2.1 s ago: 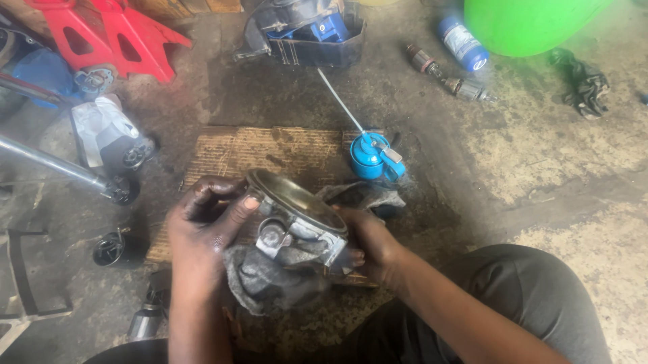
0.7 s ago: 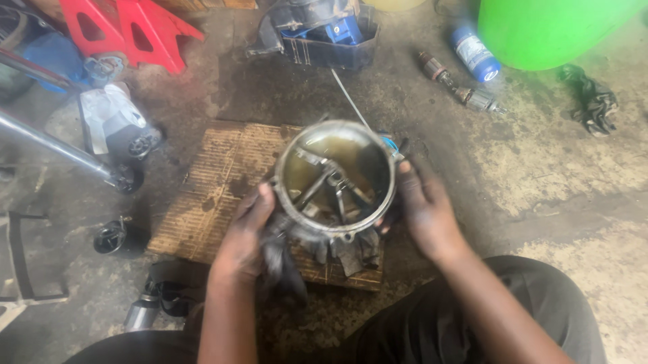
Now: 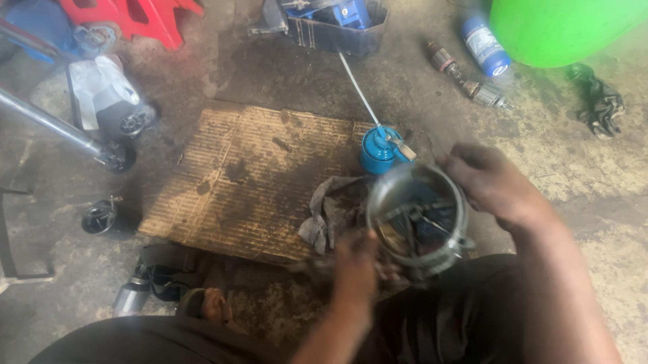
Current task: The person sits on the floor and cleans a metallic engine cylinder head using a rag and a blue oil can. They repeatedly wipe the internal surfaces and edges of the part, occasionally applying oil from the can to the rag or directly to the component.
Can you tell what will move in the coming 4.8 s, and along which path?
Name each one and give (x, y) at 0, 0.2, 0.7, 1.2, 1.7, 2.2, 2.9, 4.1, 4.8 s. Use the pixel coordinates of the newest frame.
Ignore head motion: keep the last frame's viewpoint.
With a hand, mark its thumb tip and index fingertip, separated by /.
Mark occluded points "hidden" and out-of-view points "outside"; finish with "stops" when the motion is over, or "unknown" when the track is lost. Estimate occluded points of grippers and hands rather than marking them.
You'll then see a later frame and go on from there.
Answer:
round metal engine cover: (417, 220) (410, 230) (394, 238) (388, 239) (361, 172) (345, 186) (309, 179) (357, 209) (337, 193)
dark grey oily rag: (319, 269) hidden hidden hidden (334, 254) (340, 261) (326, 258) (338, 270) (330, 262)
left hand: (370, 234)/(367, 235) (372, 253)/(385, 256) (371, 267)/(377, 276) (358, 269)/(382, 271) (307, 192)/(319, 187) (286, 186)/(290, 175) (256, 176)/(267, 166) (326, 186)/(349, 185) (293, 176)/(316, 186)
right hand: (438, 159)/(440, 178) (418, 174)/(418, 189) (389, 183)/(388, 186) (377, 182)/(380, 190) (431, 135)/(409, 138) (402, 141)/(389, 144) (326, 249)/(312, 215) (344, 210)/(349, 198) (372, 194)/(356, 180)

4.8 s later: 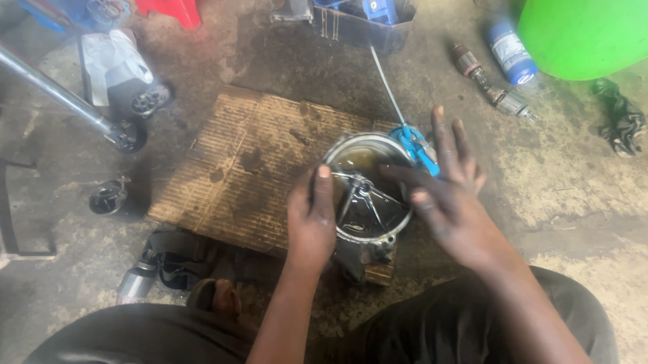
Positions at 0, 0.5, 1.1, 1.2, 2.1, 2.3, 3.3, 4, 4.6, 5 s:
round metal engine cover: (367, 189) (371, 199) (386, 213) (386, 215) (360, 184) (355, 179) (338, 165) (375, 201) stops
left hand: (324, 168)/(343, 180) (333, 175)/(347, 175) (359, 187)/(366, 187) (368, 185)/(371, 183) (320, 174)/(335, 179) (312, 172)/(328, 170) (292, 178)/(286, 148) (329, 185)/(349, 183) (333, 185)/(354, 187) (331, 184)/(349, 185)
right hand: (411, 194)/(387, 177) (401, 196)/(388, 170) (388, 204)/(393, 176) (371, 213)/(377, 181) (384, 225)/(377, 212) (365, 240)/(357, 207) (347, 242)/(358, 202) (410, 202)/(376, 193) (416, 195)/(383, 193) (421, 188)/(403, 159)

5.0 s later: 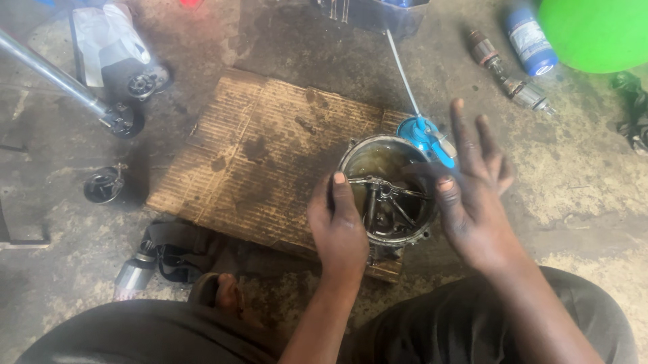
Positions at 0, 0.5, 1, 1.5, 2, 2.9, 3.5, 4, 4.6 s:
round metal engine cover: (386, 192) (335, 172) (306, 157) (316, 163) (336, 174) (392, 231) (387, 191) (385, 189) (369, 188)
light grey stained rag: hidden (406, 209) (385, 210) (485, 186) (473, 179) (416, 196) (460, 182) (468, 159) (391, 167)
left hand: (340, 176)/(358, 178) (283, 165)/(287, 167) (247, 165)/(267, 152) (260, 166)/(277, 153) (284, 168)/(299, 164) (372, 186)/(382, 177) (355, 174)/(362, 170) (352, 170)/(358, 172) (335, 167)/(338, 165)
right hand: (440, 183)/(417, 152) (475, 157)/(435, 149) (414, 220)/(397, 189) (535, 148)/(520, 154) (542, 165)/(515, 113) (409, 193)/(467, 100) (484, 155)/(480, 144) (486, 150)/(491, 127) (411, 195)/(405, 179)

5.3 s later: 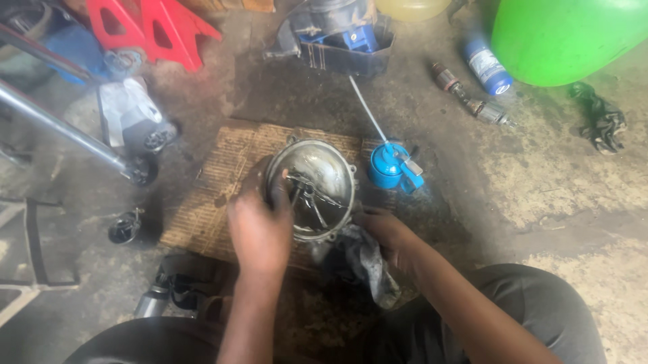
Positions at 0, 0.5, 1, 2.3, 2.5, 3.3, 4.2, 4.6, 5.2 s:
round metal engine cover: (312, 190) (348, 145) (370, 133) (332, 94) (334, 94) (324, 102) (325, 101) (344, 118) (300, 172)
light grey stained rag: (362, 261) (356, 242) (359, 231) (335, 231) (335, 232) (333, 234) (333, 227) (337, 222) (364, 197)
dark grey oily rag: (326, 258) (329, 229) (344, 226) (308, 197) (309, 197) (302, 200) (302, 193) (309, 212) (313, 224)
left hand: (278, 174)/(270, 155) (297, 135)/(298, 105) (302, 136)/(310, 106) (221, 127)/(246, 65) (221, 126)/(248, 65) (224, 119)/(246, 73) (225, 110)/(248, 71) (271, 121)/(282, 96) (267, 168)/(266, 168)
right hand: (353, 217)/(344, 215) (365, 208)/(348, 208) (365, 192)/(353, 187) (342, 213)/(334, 209) (340, 213)/(332, 211) (344, 226)/(335, 218) (344, 228)/(333, 208) (350, 223)/(338, 203) (387, 193)/(375, 177)

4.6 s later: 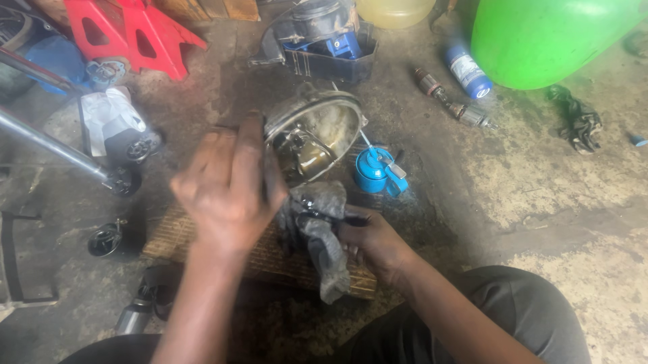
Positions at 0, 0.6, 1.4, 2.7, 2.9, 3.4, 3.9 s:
round metal engine cover: (314, 134) (284, 185) (312, 214) (315, 217) (315, 217) (315, 217) (309, 222)
light grey stained rag: (322, 235) (349, 208) (428, 167) (341, 172) (347, 169) (379, 198) (306, 208)
dark grey oily rag: (287, 229) (300, 236) hidden hidden hidden hidden hidden
left hand: (244, 138)/(254, 113) (251, 181)/(250, 181) (285, 184)/(276, 178) (336, 161)/(335, 156) (336, 170)/(335, 158) (290, 180)/(278, 167) (290, 204)/(290, 217)
right hand: (335, 235)/(323, 214) (371, 204)/(359, 187) (448, 155)/(431, 144) (370, 217)/(343, 201) (391, 195)/(384, 165) (379, 201)/(379, 180) (318, 209)/(301, 192)

